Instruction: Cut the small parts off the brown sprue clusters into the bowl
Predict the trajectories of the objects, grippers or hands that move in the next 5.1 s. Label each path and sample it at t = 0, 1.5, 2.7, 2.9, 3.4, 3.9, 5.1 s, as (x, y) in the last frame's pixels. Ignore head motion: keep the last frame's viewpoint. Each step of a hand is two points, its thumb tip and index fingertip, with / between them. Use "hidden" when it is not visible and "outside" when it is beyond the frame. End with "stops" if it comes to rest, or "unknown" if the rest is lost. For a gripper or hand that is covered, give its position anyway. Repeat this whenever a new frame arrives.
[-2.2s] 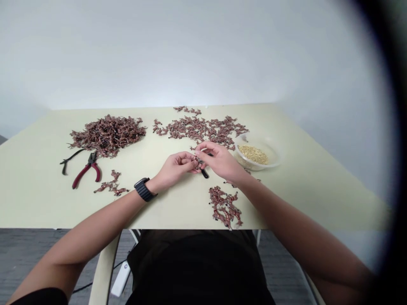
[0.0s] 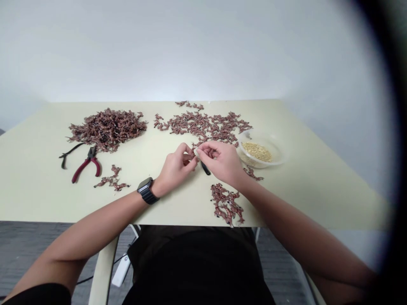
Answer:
left hand: (199, 158)/(193, 157) (196, 159)/(194, 156) (199, 160)/(194, 159) (197, 159)/(193, 158) (200, 161)/(194, 158) (202, 166)/(196, 163) (195, 162)/(193, 160)
right hand: (200, 152)/(198, 155) (196, 151)/(198, 154) (197, 153)/(198, 155) (196, 153)/(196, 155) (199, 154)/(198, 156) (206, 159)/(198, 162) (200, 158)/(201, 161)

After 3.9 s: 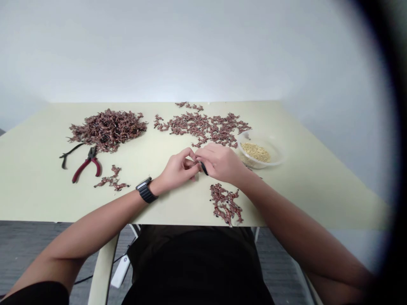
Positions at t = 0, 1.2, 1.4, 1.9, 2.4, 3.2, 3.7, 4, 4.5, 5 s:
small brown plastic piece: (193, 159) (193, 156) (197, 155) (192, 157) (194, 154) (192, 155) (196, 154) (192, 154) (192, 157) (196, 151)
left hand: (201, 166)/(196, 163) (195, 162)/(193, 160) (192, 160)/(192, 162) (198, 163)/(194, 160) (195, 161)/(193, 159) (196, 161)/(193, 158) (191, 161)/(192, 161) (193, 160)/(192, 156) (195, 162)/(193, 159) (193, 159)/(194, 156)
right hand: (205, 159)/(198, 162) (199, 158)/(200, 161) (195, 156)/(203, 160) (199, 157)/(199, 162) (198, 155)/(199, 160) (201, 156)/(197, 158) (197, 156)/(200, 160) (199, 151)/(198, 157) (199, 158)/(200, 164) (199, 152)/(201, 159)

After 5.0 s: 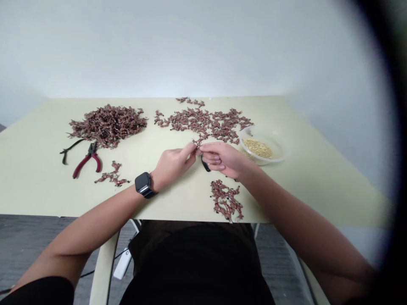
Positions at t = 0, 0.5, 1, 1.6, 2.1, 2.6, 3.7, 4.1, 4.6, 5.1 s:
small brown plastic piece: (197, 147) (194, 149) (196, 151) (194, 147) (192, 141) (189, 142) (187, 144) (188, 143) (187, 143) (194, 148)
left hand: (194, 155)/(195, 153) (198, 152)/(198, 152) (198, 153)/(200, 151) (195, 148)/(198, 145) (196, 142)/(207, 144) (195, 143)/(204, 146) (189, 142)/(196, 145) (190, 142)/(196, 146) (188, 140)/(194, 146) (201, 152)/(194, 164)
right hand: (200, 148)/(201, 155) (198, 151)/(196, 149) (251, 144)/(250, 145) (248, 142)/(249, 144) (216, 140)/(217, 143) (209, 143)/(208, 145) (202, 145)/(201, 146) (199, 146)/(200, 148) (204, 145)/(203, 148) (201, 149)/(200, 152)

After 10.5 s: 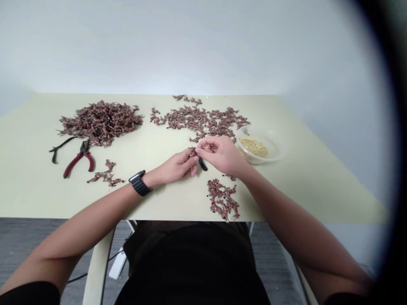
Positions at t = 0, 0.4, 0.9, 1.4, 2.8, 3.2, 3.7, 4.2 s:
left hand: (201, 157)/(196, 168) (201, 158)/(196, 168) (194, 159)/(196, 156) (198, 155)/(195, 163) (197, 157)/(191, 167) (197, 158)/(193, 161) (195, 155)/(189, 166) (197, 154)/(192, 164)

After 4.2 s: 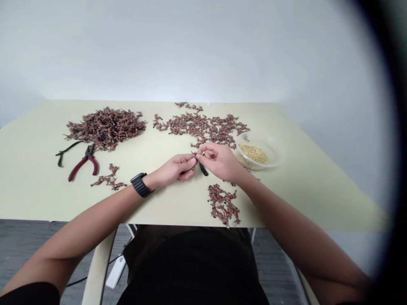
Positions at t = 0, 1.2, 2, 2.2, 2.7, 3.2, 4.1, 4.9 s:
small brown plastic piece: (194, 156) (196, 156) (194, 157) (194, 157) (182, 149) (175, 146) (187, 155) (182, 152)
black-handled pliers: (202, 165) (202, 165) (202, 165) (202, 165) (202, 165) (204, 136) (197, 153) (197, 153)
left hand: (198, 159)/(193, 169) (197, 162)/(199, 156) (198, 160)/(192, 171) (198, 163)/(194, 170) (187, 151)/(188, 150) (187, 145)/(188, 148) (198, 154)/(191, 167) (185, 160)/(185, 165)
right hand: (197, 156)/(200, 159) (196, 155)/(201, 161) (200, 161)/(205, 168) (199, 161)/(207, 167) (198, 159)/(211, 166) (215, 138)/(216, 150) (196, 158)/(197, 156) (201, 159)/(198, 153)

